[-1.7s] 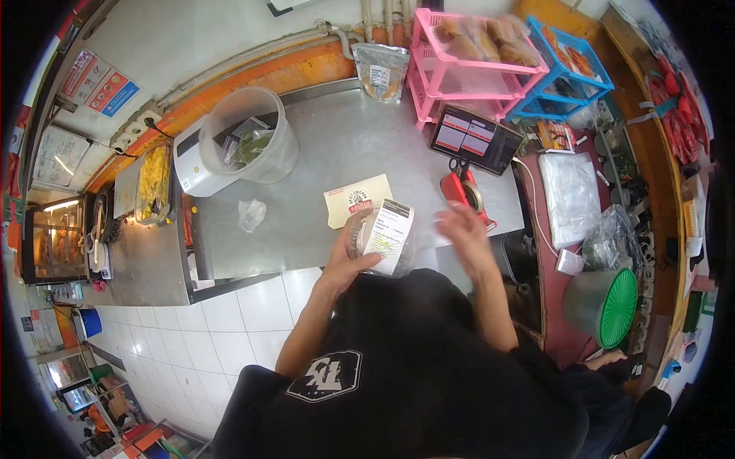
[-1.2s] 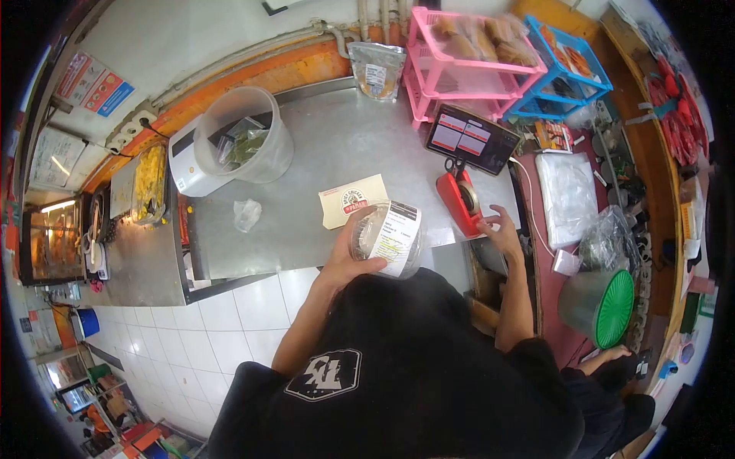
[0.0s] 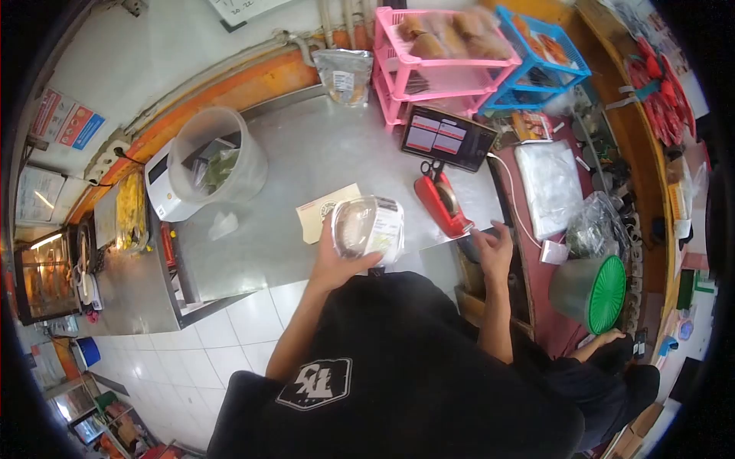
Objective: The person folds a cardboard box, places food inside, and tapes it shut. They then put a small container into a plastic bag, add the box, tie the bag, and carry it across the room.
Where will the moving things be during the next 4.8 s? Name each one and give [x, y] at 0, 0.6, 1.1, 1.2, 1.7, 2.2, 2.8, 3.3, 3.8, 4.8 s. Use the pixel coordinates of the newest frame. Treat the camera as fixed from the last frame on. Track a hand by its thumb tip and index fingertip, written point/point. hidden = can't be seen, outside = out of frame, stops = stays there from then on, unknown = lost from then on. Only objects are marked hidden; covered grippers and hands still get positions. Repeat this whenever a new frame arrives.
clear plastic container with white label: [367, 231] [367, 213] [352, 206] [349, 205] [330, 210] [343, 212] [346, 216] [350, 221] [352, 223] [340, 216]
left hand: [379, 255]/[349, 207] [393, 236]/[347, 196] [382, 229]/[322, 199] [381, 227]/[319, 200] [361, 224]/[297, 207] [360, 239]/[305, 205] [349, 234]/[317, 202] [353, 243]/[324, 205] [354, 247]/[327, 208] [359, 237]/[306, 217]
right hand: [475, 233]/[490, 223] [377, 227]/[393, 201] [364, 236]/[387, 198] [361, 235]/[385, 195] [362, 236]/[389, 194] [346, 227]/[378, 180] [466, 212]/[482, 196] [465, 223]/[471, 211] [490, 245]/[506, 240] [346, 242]/[384, 195]

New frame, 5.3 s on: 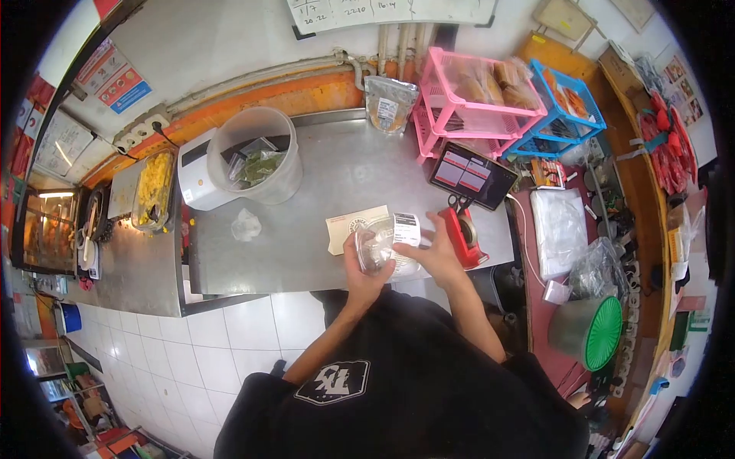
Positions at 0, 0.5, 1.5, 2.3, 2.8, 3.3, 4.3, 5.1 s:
clear plastic container with white label: [386, 243] [371, 252] [301, 249] stops
left hand: [393, 263]/[363, 232] [365, 253]/[359, 237] [309, 255]/[301, 252] [380, 240]/[386, 235] [400, 264]/[402, 261] [459, 239]/[457, 241] [459, 239]/[454, 233] [456, 244]/[454, 237]
right hand: [396, 249]/[432, 215] [431, 242]/[431, 232] [476, 234]/[478, 231] [381, 260]/[374, 236] [399, 294]/[413, 265] [463, 267]/[464, 252] [560, 229]/[563, 234] [566, 223]/[569, 226]

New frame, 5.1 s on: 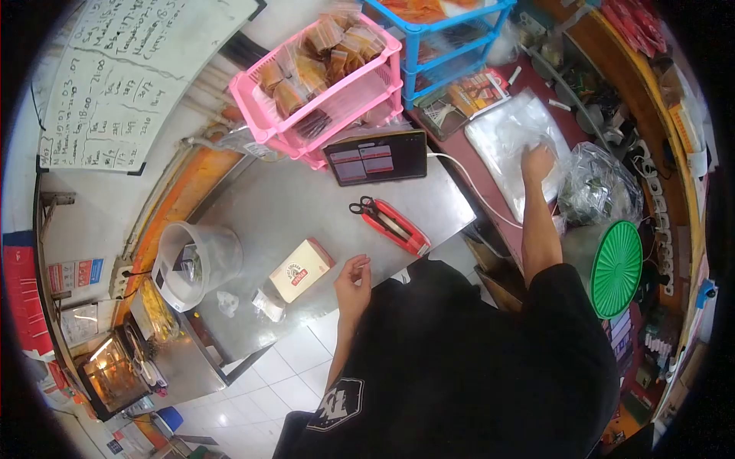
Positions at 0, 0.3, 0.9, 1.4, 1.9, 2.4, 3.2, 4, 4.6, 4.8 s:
clear plastic bag: [517, 147] [519, 146] [519, 143] [522, 176] [540, 123] [354, 320] [372, 375] [303, 338] [269, 318] [289, 330]
left hand: [368, 265]/[365, 255] [361, 271]/[359, 261] [361, 268]/[358, 258] [395, 245]/[396, 234] [406, 242]/[406, 230] [310, 291]/[364, 273] [293, 352]/[327, 336] [297, 333]/[303, 326] [241, 317]/[239, 311] [279, 343]/[276, 334]
right hand: [528, 142]/[535, 143] [516, 152]/[524, 156] [525, 148]/[529, 148] [523, 175]/[533, 168] [559, 135]/[566, 137] [328, 346]/[329, 348] [429, 407]/[425, 392] [299, 339]/[309, 338] [308, 317]/[309, 309] [283, 314]/[293, 314]

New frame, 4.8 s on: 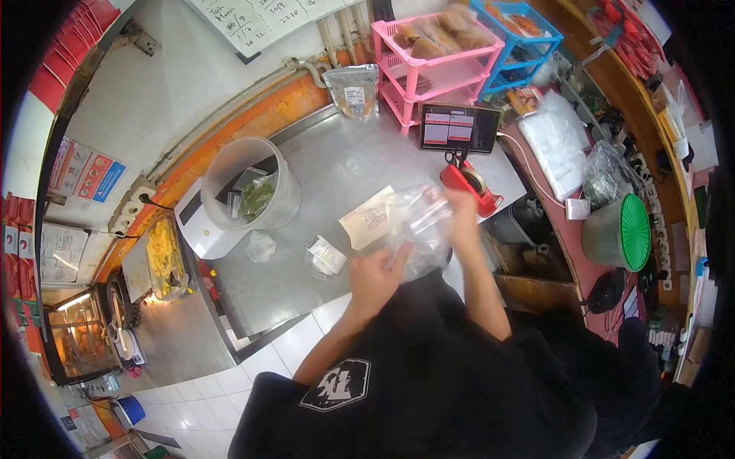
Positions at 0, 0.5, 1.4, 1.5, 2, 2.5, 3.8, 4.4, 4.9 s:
cream and red cardboard food box: [370, 218] [370, 218] [418, 183] [436, 177] [414, 239] [402, 211] [403, 219] stops
clear plastic bag: [418, 229] [388, 245] [408, 247] [414, 242] [417, 224] [417, 218] [389, 217] [378, 234] [378, 234]
left hand: [397, 251]/[388, 245] [334, 264]/[331, 269] [358, 242]/[369, 251] [368, 227]/[378, 238] [390, 233]/[372, 230] [384, 272]/[379, 265] [337, 208]/[326, 199] unknown
right hand: [424, 203]/[430, 208] [425, 240]/[439, 235] [416, 198]/[407, 151] [429, 192]/[427, 139] [402, 237]/[412, 213] [396, 203]/[403, 196] [432, 164]/[442, 165] unknown

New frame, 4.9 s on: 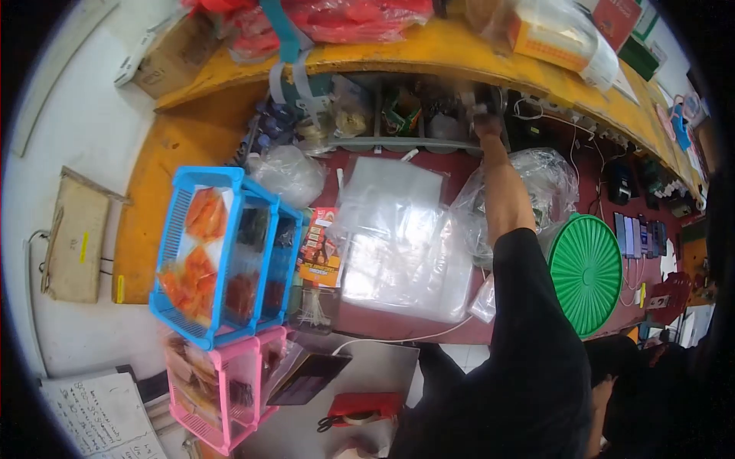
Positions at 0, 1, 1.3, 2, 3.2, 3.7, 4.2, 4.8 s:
clear plastic bag: [348, 451] [348, 451] [348, 451] [340, 456] outside outside outside outside
small clear plastic packet: hidden [472, 111] [476, 178] outside outside hidden hidden hidden
left hand: [299, 458]/[292, 457] outside outside outside outside outside outside outside
right hand: [469, 117]/[477, 118] [474, 125]/[474, 126] [491, 169]/[492, 166] outside outside outside outside outside

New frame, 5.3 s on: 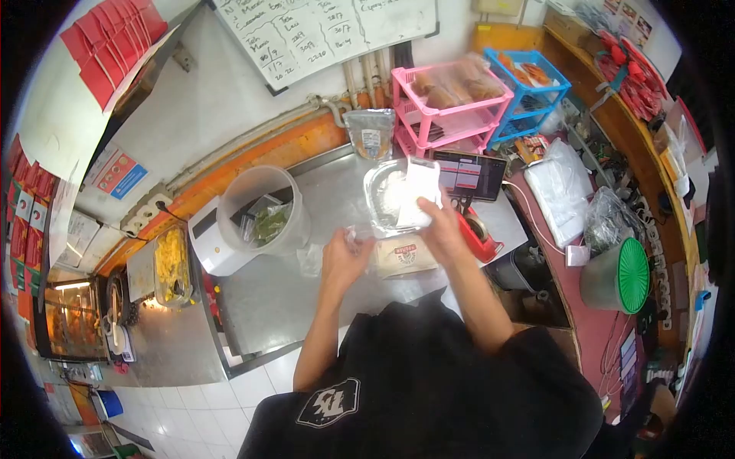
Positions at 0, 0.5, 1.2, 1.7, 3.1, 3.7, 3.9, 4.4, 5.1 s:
clear plastic container with white label: [403, 193] [373, 256] [391, 242] hidden [411, 241] [424, 235] [424, 235] [424, 235] hidden
cream and red cardboard food box: [405, 255] [405, 255] [405, 255] [405, 255] [423, 246] stops
clear plastic bag: [393, 247] [396, 245] [408, 246] [406, 241] [416, 235] [412, 233] [419, 238] [415, 236] [404, 235]
left hand: [367, 238]/[353, 235] [340, 239]/[346, 230] [365, 242]/[370, 237] [364, 235]/[368, 221] [377, 239]/[382, 239] [390, 245]/[377, 208] [406, 261]/[406, 224] [405, 247]/[397, 234] [413, 255]/[415, 245]
right hand: [419, 202]/[417, 182] [386, 248]/[370, 248] [391, 255]/[402, 244] [380, 252]/[370, 236] [426, 260]/[451, 213] [451, 261]/[464, 214] [408, 260]/[413, 223] [410, 239]/[410, 220] [415, 263]/[418, 225]

